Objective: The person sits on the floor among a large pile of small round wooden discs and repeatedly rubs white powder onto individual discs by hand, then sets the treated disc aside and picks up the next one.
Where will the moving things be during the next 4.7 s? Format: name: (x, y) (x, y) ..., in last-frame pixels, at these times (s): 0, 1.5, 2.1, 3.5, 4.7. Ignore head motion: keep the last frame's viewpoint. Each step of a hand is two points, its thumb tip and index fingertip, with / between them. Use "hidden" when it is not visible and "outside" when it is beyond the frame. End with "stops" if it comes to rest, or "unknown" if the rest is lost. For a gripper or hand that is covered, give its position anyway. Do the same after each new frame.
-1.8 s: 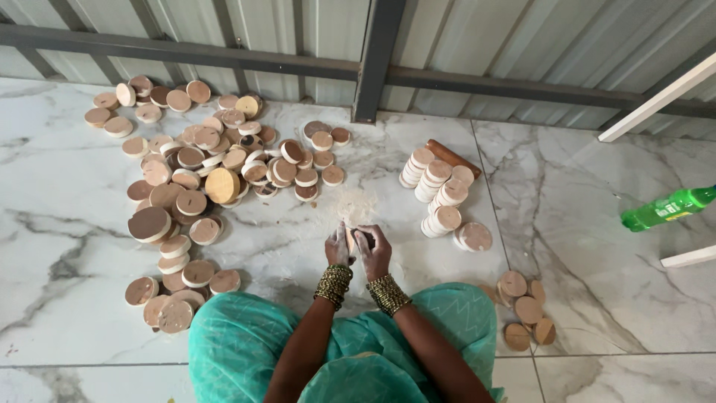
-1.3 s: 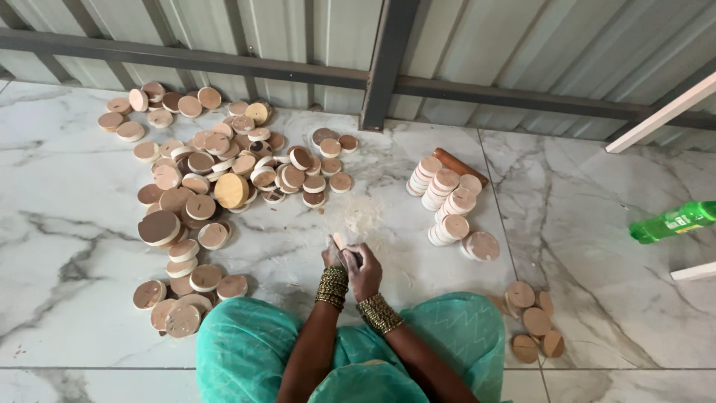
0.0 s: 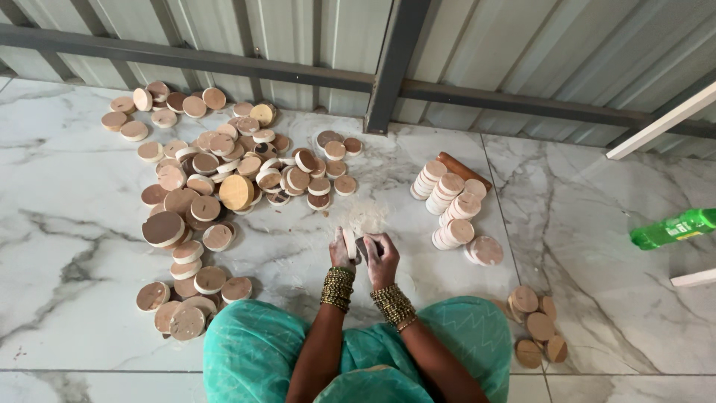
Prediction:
right hand: (367, 239)/(369, 237) (355, 237)/(360, 237) (358, 241)/(363, 241) (346, 254)/(359, 242) (362, 225)/(366, 227)

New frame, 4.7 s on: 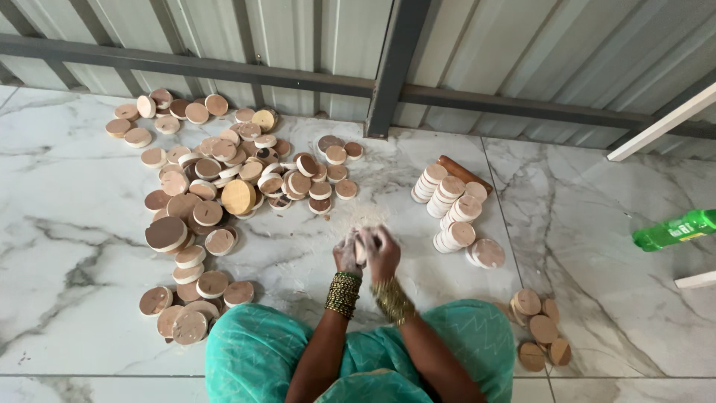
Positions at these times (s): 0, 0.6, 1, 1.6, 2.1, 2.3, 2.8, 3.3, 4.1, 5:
light wooden disc: (360, 249) (364, 243) (365, 244) (343, 244) (351, 250) (354, 253) (350, 248) (360, 249) stops
dark sandpaper piece: (375, 240) (378, 230) (381, 225) (360, 254) (366, 241) (362, 239) (364, 249) (371, 245) (358, 232) (356, 236)
left hand: (349, 227)/(358, 231) (351, 227)/(349, 236) (353, 227)/(353, 235) (327, 224)/(349, 230) (336, 225)/(352, 235) (337, 226)/(351, 237) (333, 226)/(351, 237) (344, 224)/(361, 239) (336, 228)/(357, 234) (338, 226)/(358, 238)
right hand: (363, 229)/(367, 231) (367, 225)/(373, 223) (371, 214)/(374, 216) (350, 249)/(359, 247) (356, 234)/(366, 238) (355, 231)/(364, 238) (360, 237)/(367, 243) (358, 250)/(374, 245) (358, 222)/(363, 231) (349, 226)/(354, 239)

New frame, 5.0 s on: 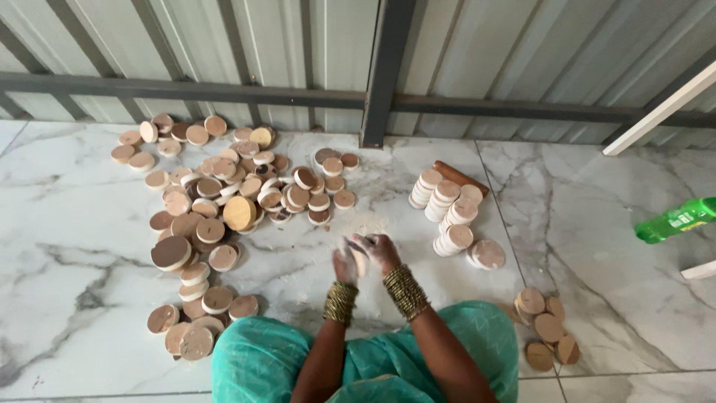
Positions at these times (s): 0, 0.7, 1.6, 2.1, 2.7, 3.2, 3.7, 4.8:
light wooden disc: (358, 260) (359, 248) (362, 254) (466, 234) stops
dark sandpaper piece: (357, 244) (359, 261) (359, 282) (350, 278) (365, 266) (386, 263) (384, 270) (362, 260)
light wooden disc: (223, 257) (223, 257) (223, 257) (223, 257) (223, 257) (223, 257) (217, 255) (352, 263)
left hand: (339, 236)/(360, 246) (339, 235)/(354, 241) (336, 248)/(357, 255) (346, 254)/(350, 253) (359, 248)/(362, 242) (342, 242)/(330, 232) (224, 234)/(205, 234) (338, 239)/(354, 246)
right hand: (349, 234)/(355, 247) (357, 257)/(368, 246) (358, 250)/(366, 248) (466, 226)/(466, 246) (406, 236)/(409, 234) (378, 258)/(385, 251) (379, 267)/(386, 259) (360, 250)/(366, 251)

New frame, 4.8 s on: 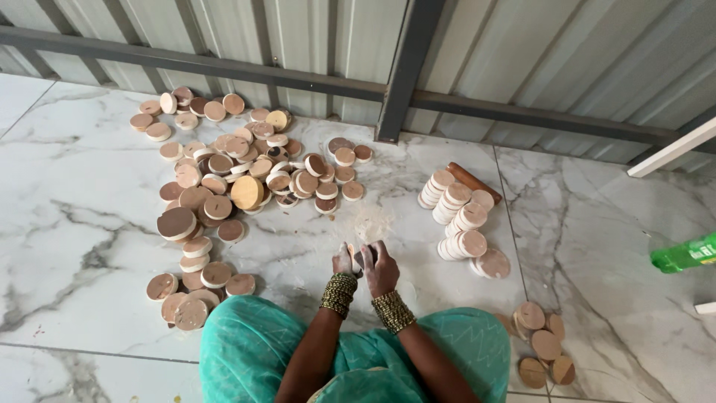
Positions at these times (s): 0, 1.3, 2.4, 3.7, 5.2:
dark sandpaper piece: (365, 256) (379, 245) (372, 240) (388, 245) (376, 238)
light wooden disc: (354, 257) (367, 261) (362, 255) (364, 249) (368, 252)
left hand: (343, 232)/(358, 241) (359, 232)/(367, 246) (351, 226)/(365, 240) (349, 233)/(359, 234) (362, 232)/(368, 238)
right hand: (363, 246)/(370, 247) (374, 238)/(382, 237) (366, 234)/(373, 236) (368, 239)/(387, 244) (369, 228)/(375, 236)

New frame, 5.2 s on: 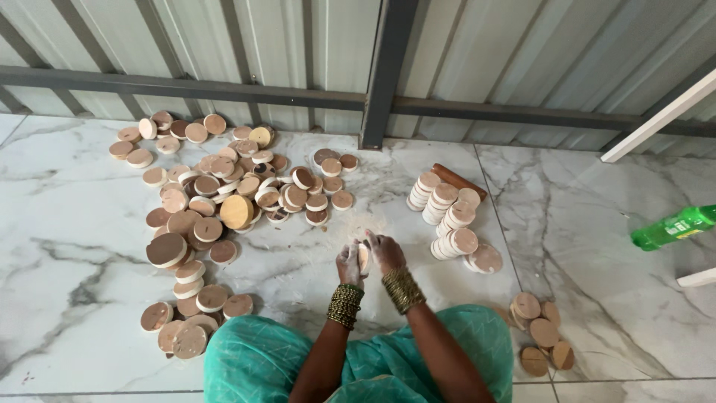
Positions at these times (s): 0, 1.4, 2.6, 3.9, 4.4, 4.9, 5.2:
dark sandpaper piece: (368, 243) (366, 245) (367, 240) (369, 256) (386, 250) (365, 266) (363, 258)
right hand: (361, 234)/(367, 241) (359, 235)/(366, 235) (365, 227)/(369, 240) (366, 249)/(373, 251) (378, 236)/(378, 246) (362, 254)/(368, 259) (360, 246)/(369, 249)

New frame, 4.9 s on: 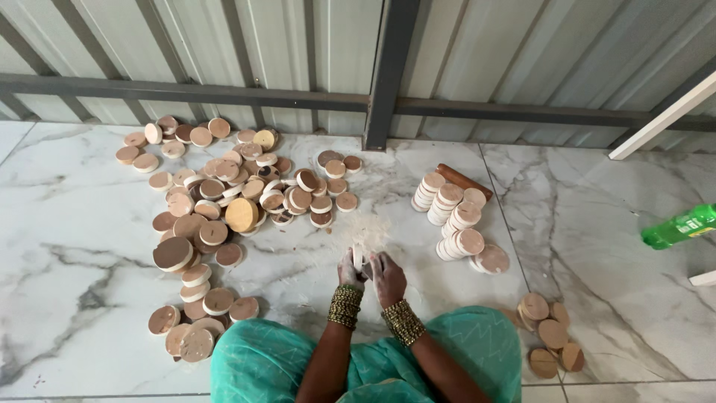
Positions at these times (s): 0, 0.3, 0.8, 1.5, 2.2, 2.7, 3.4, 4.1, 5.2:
light wooden disc: (358, 256) (362, 253) (358, 254) (353, 255) (357, 256) (357, 258) (360, 266) (356, 255) (482, 235)
left hand: (349, 238)/(360, 239) (353, 243)/(358, 242) (348, 242)/(355, 242) (341, 239)/(348, 238) (349, 241)/(365, 240) (348, 237)/(359, 238) (346, 240)/(362, 245) (348, 244)/(351, 234) (340, 270)/(333, 259)
right hand: (367, 255)/(373, 260) (365, 248)/(374, 250) (365, 250)/(373, 253) (361, 262)/(366, 266) (359, 271)/(363, 250) (362, 268)/(373, 246) (368, 262)/(370, 248) (378, 257)/(372, 253) (491, 228)/(508, 250)

